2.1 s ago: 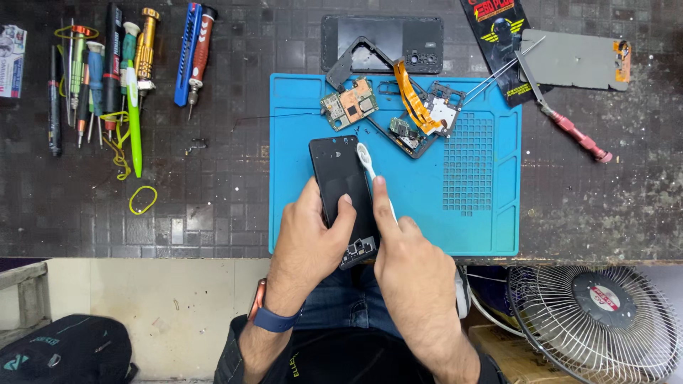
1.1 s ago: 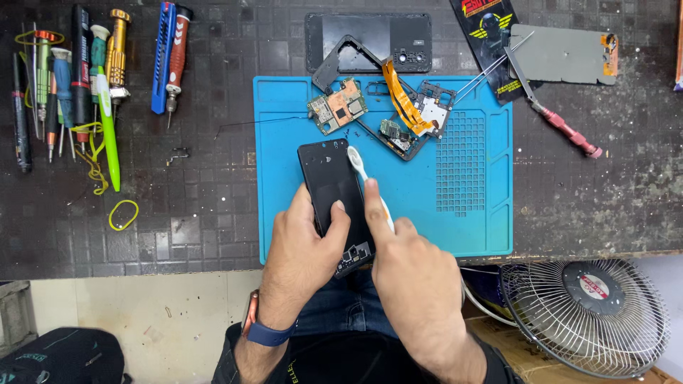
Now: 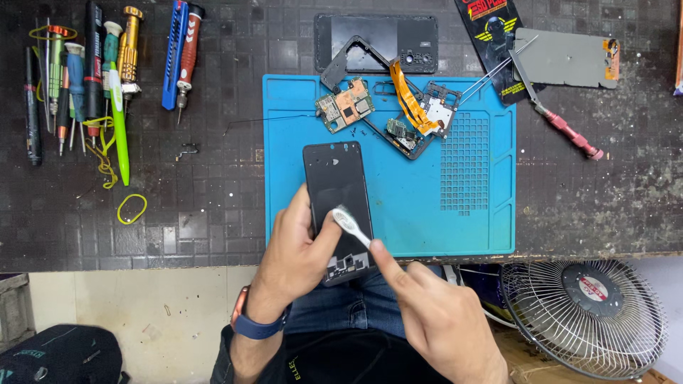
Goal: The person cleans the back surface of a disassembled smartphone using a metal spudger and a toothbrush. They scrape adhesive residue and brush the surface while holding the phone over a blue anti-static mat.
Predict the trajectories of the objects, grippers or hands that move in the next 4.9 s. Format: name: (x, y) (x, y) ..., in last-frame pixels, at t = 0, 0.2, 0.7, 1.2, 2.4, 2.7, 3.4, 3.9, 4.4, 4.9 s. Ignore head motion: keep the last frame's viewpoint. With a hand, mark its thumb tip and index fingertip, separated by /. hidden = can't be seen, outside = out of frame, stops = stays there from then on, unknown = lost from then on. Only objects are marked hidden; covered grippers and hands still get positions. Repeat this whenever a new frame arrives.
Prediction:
black smartphone chassis: (339, 211) (332, 256) (330, 303) (348, 305) (356, 237) stops
orange and white toothbrush: (376, 246) (457, 181) (452, 218) (451, 245) (412, 218) (400, 221) (404, 244) (401, 234) (403, 256) (405, 267)
left hand: (340, 211)/(343, 186) (322, 253)/(343, 215) (319, 306)/(327, 246) (341, 318)/(360, 259) (351, 205)/(337, 242) (352, 207)/(337, 243) (353, 207)/(336, 242) (353, 205)/(340, 242) stops
right hand: (403, 290)/(382, 236) (460, 238)/(449, 191) (458, 289)/(439, 250) (457, 281)/(435, 250) (428, 255)/(429, 220) (409, 265)/(394, 205) (416, 289)/(398, 224) (414, 287)/(397, 222) (412, 308)/(399, 247) (415, 316)/(397, 247)

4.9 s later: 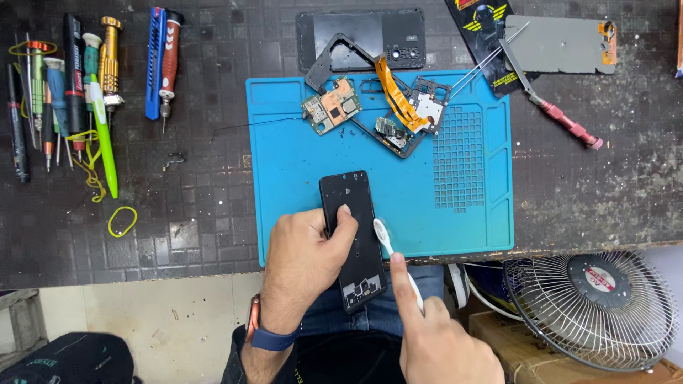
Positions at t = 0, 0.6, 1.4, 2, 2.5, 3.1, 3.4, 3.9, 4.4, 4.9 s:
black smartphone chassis: (353, 240) (352, 233) (344, 201) (344, 207) (349, 213) stops
orange and white toothbrush: (402, 270) (543, 193) (601, 146) stops
metal tweezers: (490, 59) (490, 59) (498, 51) (587, 52) (509, 186) (451, 265) (420, 239) (402, 221) (389, 236) (398, 247)
left hand: (349, 208)/(337, 245) (345, 200)/(333, 241) (341, 195)/(327, 221) (340, 194)/(337, 227) (347, 198)/(335, 239) (350, 202)/(341, 239) (349, 202)/(341, 236) stops
right hand: (415, 319)/(394, 250) (545, 235)/(556, 191) (482, 80)/(481, 59) (576, 48)/(592, 51) (481, 214)/(541, 128) (406, 232)/(398, 203) (384, 217)/(399, 215) (376, 205)/(388, 205) (370, 212)/(378, 208) (375, 216)/(386, 220)

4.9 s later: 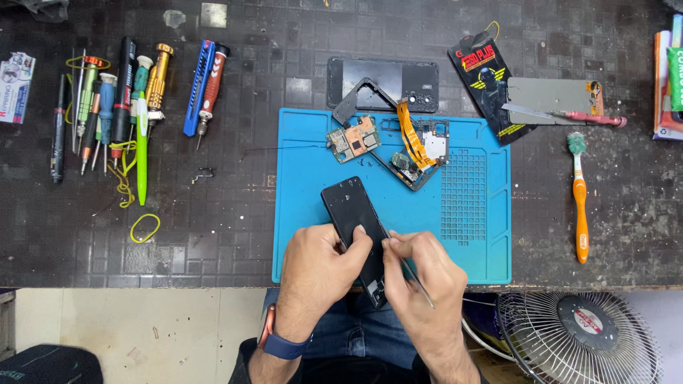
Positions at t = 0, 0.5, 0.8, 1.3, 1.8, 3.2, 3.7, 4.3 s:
metal tweezers: (410, 270) (423, 259) (426, 264) (419, 262) (418, 244) (408, 233) (411, 238) (444, 337)
right hand: (387, 241)/(397, 245) (395, 241)/(416, 233) (394, 246)/(419, 244) (388, 240)/(409, 246) (388, 233)/(406, 234) (380, 213)/(396, 214) (381, 217)/(398, 218) (405, 303)/(420, 300)

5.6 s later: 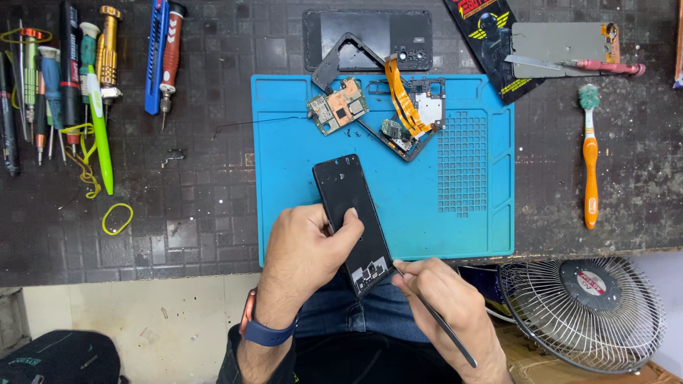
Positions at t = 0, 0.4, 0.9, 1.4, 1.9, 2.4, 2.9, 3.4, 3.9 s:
black smartphone chassis: (353, 224) (353, 224) (320, 187) stops
metal tweezers: (438, 318) (431, 291) (482, 242) (460, 210) (457, 206) (430, 217) (436, 217) (420, 232) (410, 236)
left hand: (357, 213)/(341, 241) (357, 211)/(342, 239) (335, 208)/(326, 193) (333, 198)/(324, 184) (333, 199)/(325, 185) stops
right hand: (392, 281)/(407, 279) (388, 260)/(407, 253) (433, 245)/(446, 234) (423, 211)/(432, 203) (421, 206)/(430, 202) (394, 223)/(402, 218) (394, 222)/(404, 218) (376, 237)/(387, 233) (371, 245)/(381, 236)

